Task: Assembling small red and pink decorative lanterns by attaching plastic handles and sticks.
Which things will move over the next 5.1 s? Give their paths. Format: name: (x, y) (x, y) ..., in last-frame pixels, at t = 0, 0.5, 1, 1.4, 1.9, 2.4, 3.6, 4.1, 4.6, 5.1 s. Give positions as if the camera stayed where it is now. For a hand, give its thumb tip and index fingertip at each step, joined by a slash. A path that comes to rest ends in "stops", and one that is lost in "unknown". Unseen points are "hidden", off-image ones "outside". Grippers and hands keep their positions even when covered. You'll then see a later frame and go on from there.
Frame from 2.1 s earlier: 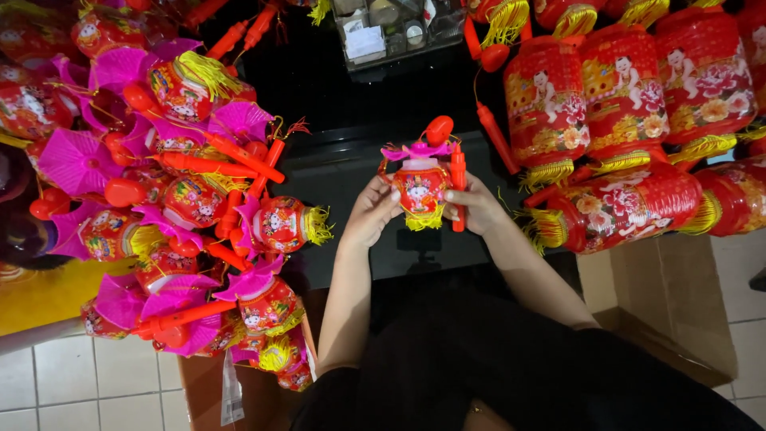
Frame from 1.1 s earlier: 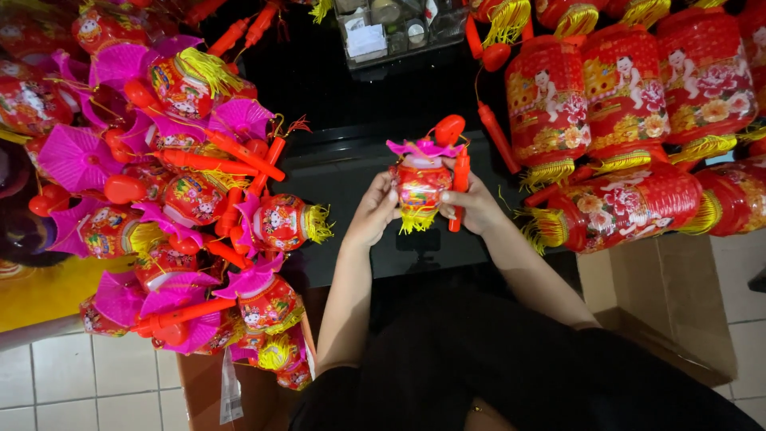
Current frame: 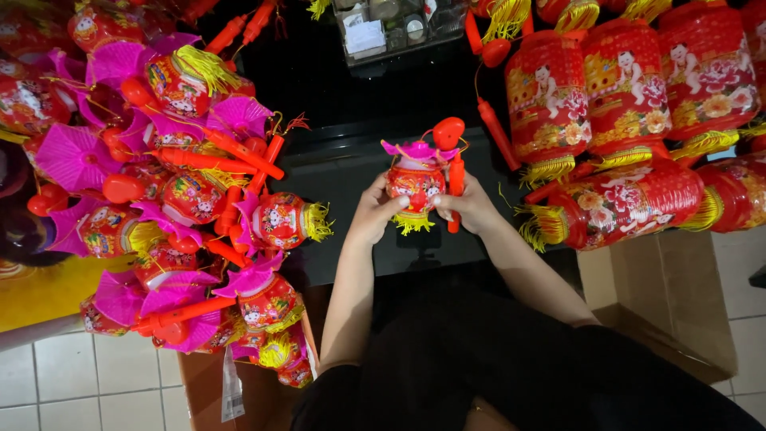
small red lantern with pink roof and yellow tassel: (415, 184) (415, 177) (407, 179) (399, 173) (381, 175) (346, 162) stops
red plastic lantern handle: (456, 192) (457, 191) (452, 191) (454, 189) (456, 170) (466, 162) (439, 155) (439, 155) (441, 158) (447, 160)
left hand: (407, 200)/(402, 170) (383, 181)/(395, 170) (402, 193)/(390, 161) (364, 169)/(391, 166) (354, 177)/(354, 173) (469, 178)/(462, 180) (415, 139)/(423, 130) (419, 143)/(425, 134) (422, 145)/(426, 138) (423, 145)/(427, 142)
right hand: (430, 200)/(434, 182) (439, 194)/(441, 164) (433, 192)/(432, 163) (444, 178)/(430, 160) (457, 175)/(451, 146) (472, 164)/(465, 157) (465, 161)/(459, 166) (467, 163)/(467, 154) (464, 166)/(462, 168) (458, 167)/(463, 156)

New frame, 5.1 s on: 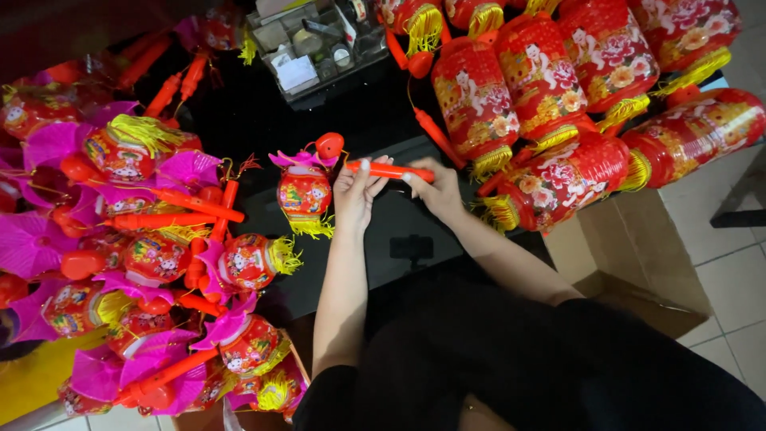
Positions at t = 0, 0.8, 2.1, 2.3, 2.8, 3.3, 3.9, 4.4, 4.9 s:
red plastic lantern handle: (393, 171) (390, 177) (355, 203) (385, 178) (381, 189) (394, 147) (401, 175) (374, 175) (377, 177)
small blue and white battery: hidden hidden hidden (361, 204) (369, 195) (374, 170) (380, 139) stops
left hand: (367, 162)/(371, 159) (358, 158)/(368, 162) (333, 164)/(351, 169) (340, 163)/(356, 170) (339, 164)/(358, 169) (319, 167)/(341, 168) (359, 163)/(365, 149) (344, 161)/(351, 151) (345, 160)/(348, 145)
right hand: (404, 176)/(407, 165) (401, 185)/(402, 174) (345, 210)/(343, 197) (368, 182)/(368, 176) (370, 203)/(379, 194) (390, 150)/(394, 150) (395, 181)/(395, 168) (382, 180)/(382, 185) (381, 186)/(381, 181)

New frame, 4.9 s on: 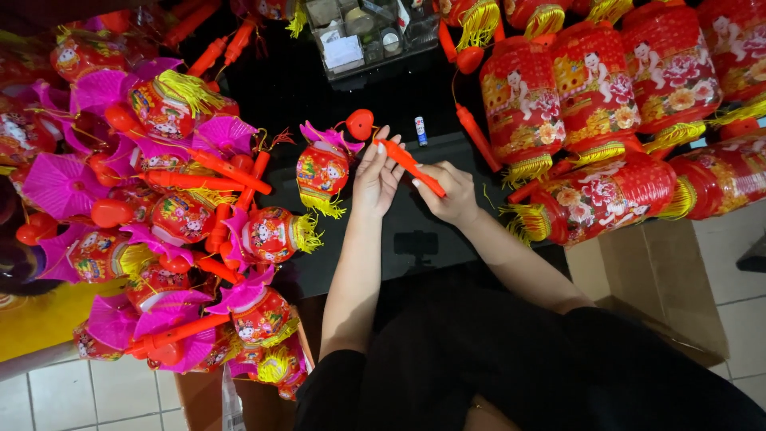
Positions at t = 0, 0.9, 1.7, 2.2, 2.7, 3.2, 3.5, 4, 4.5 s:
left hand: (383, 146)/(386, 131) (388, 150)/(384, 142) (393, 152)/(388, 140) (393, 152)/(389, 141) (393, 150)/(388, 139) (393, 151)/(389, 141) (394, 153)/(389, 143) (398, 155)/(391, 143) (401, 156)/(392, 143)
right hand: (416, 177)/(417, 172) (420, 174)/(423, 170) (417, 173)/(425, 160) (415, 175)/(421, 155) (415, 173)/(424, 153) (414, 175)/(419, 158) stops

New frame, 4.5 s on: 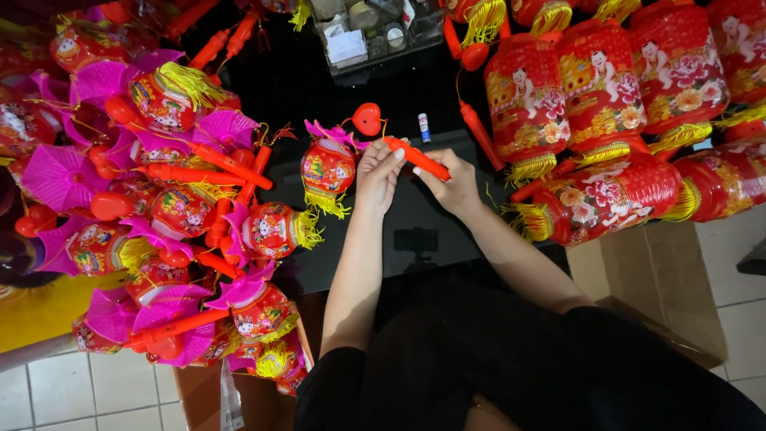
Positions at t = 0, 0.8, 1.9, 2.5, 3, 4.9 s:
small red lantern with pink roof and yellow tassel: (328, 166) (328, 166) (388, 199) (245, 387) (266, 368) (283, 370)
red plastic lantern handle: (418, 158) (419, 162) (465, 163) (253, 337) (281, 329) (281, 329)
left hand: (402, 152)/(393, 139) (405, 156)/(396, 145) (380, 269)/(342, 242) (216, 409)/(196, 389) (259, 371)/(233, 400) (237, 289)/(179, 327)
right hand: (417, 170)/(424, 157) (416, 170)/(424, 159) (447, 201)/(452, 182) (236, 380)/(227, 365) (282, 392)/(255, 389) unknown

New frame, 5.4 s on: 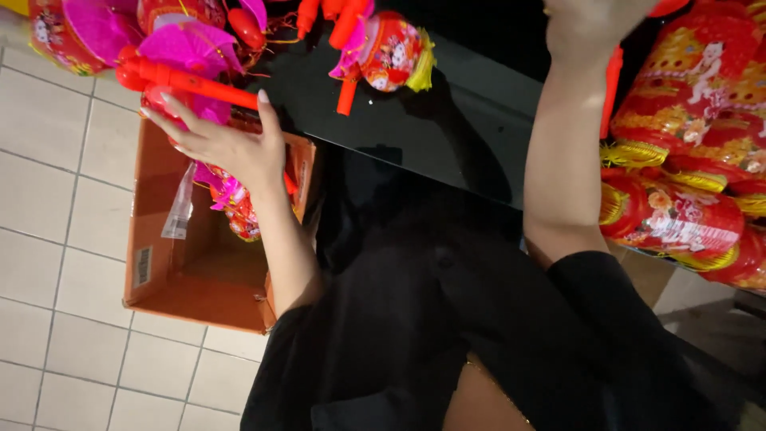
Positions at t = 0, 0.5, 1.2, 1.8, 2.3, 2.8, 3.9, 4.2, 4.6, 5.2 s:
small red lantern with pink roof and yellow tassel: hidden (744, 0) (658, 65) (595, 120) (615, 78) (653, 68) (576, 113) (564, 117) (614, 92) (635, 85)
left hand: (263, 93)/(166, 100) (274, 122)/(170, 134) (572, 88)/(570, 81) (635, 129)/(645, 118) outside outside (614, 105)/(621, 102) (608, 96)/(617, 93) (607, 61)/(629, 36) (628, 113)/(673, 30)

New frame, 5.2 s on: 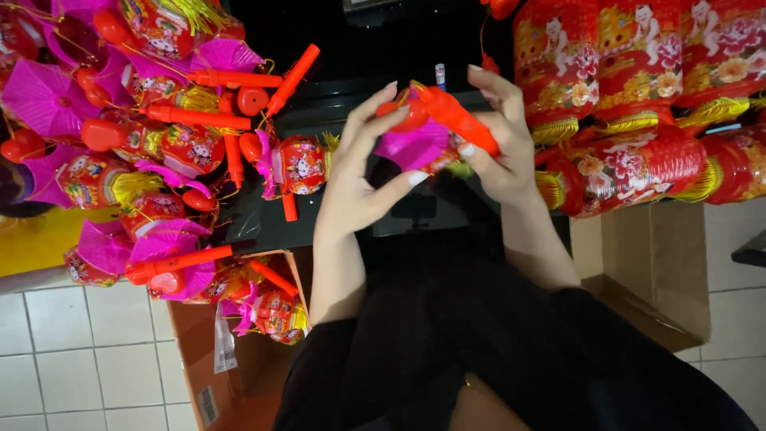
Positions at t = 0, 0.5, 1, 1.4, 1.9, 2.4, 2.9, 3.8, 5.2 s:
small red lantern with pink roof and yellow tassel: (421, 144) (438, 157) (458, 168) (457, 138) (454, 72) (444, 86) (450, 76) (444, 136) (370, 131)
left hand: (422, 168)/(405, 109) (466, 217)/(403, 88) (468, 216)/(465, 178) (442, 189)/(433, 199) (404, 174)/(408, 168) (449, 179)/(459, 139) (436, 196)/(444, 152) (456, 176)/(441, 160) (400, 143)/(345, 116)
right hand: (464, 140)/(452, 128) (504, 161)/(490, 136) (568, 134)/(513, 116) (536, 63)/(516, 92) (539, 13)/outside (522, 15)/(500, 22) (537, 12)/(521, 29) (533, 54)/(517, 54) (494, 102)/(460, 102)

